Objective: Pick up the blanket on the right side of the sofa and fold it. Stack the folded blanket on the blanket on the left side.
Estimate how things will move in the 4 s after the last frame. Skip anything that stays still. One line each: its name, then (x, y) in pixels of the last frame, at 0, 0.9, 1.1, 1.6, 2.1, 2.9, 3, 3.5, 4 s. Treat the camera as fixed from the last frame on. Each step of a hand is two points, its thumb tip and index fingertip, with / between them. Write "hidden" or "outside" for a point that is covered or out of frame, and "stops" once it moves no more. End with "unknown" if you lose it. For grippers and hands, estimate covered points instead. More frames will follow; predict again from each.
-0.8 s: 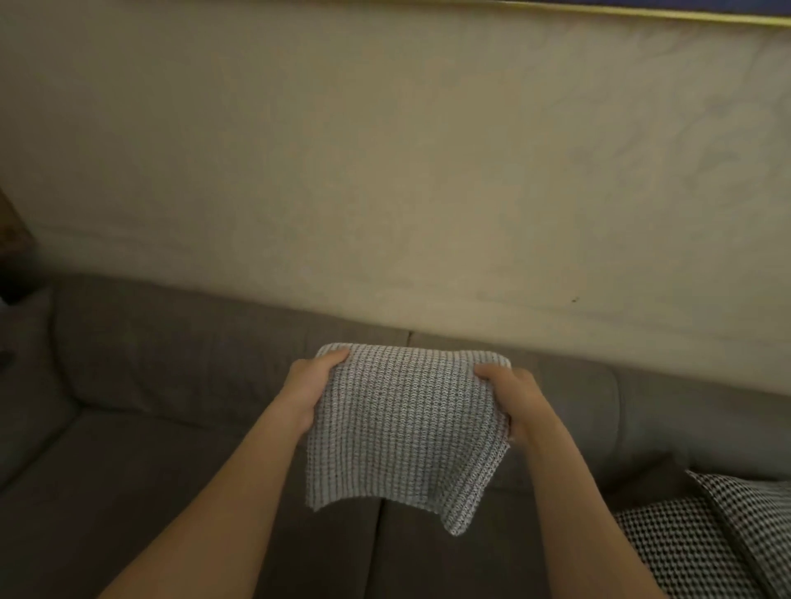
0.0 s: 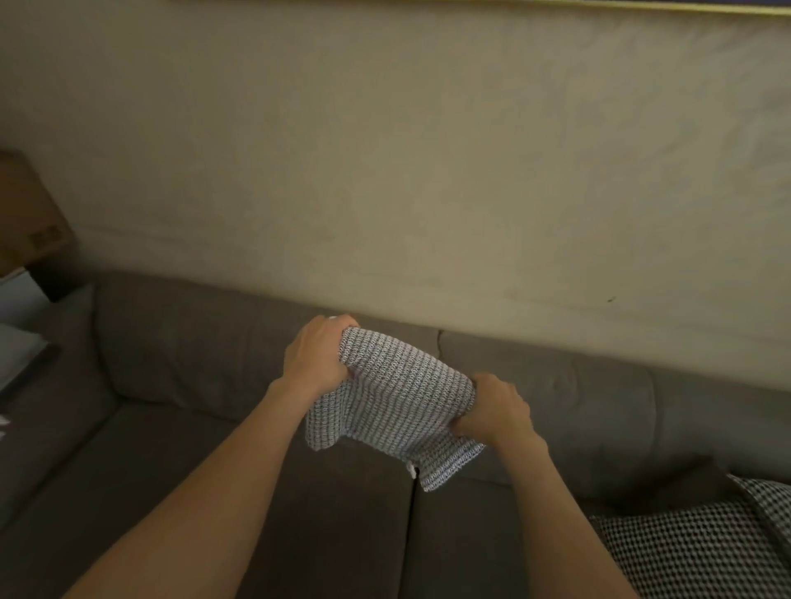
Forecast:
black and white woven fringed blanket: (395, 401) (379, 443) (351, 436) (261, 394) (118, 374) outside outside outside outside
left hand: (354, 374)/(361, 334) (315, 357)/(311, 372) (292, 351)/(285, 367) (217, 370)/(226, 370) (74, 349)/(85, 354) outside outside outside outside
right hand: (451, 432)/(462, 398) (439, 397)/(430, 408) (405, 433)/(395, 426) (297, 360)/(323, 358) (150, 358)/(154, 383) (59, 322)/(46, 291) (33, 315)/(11, 297) outside outside

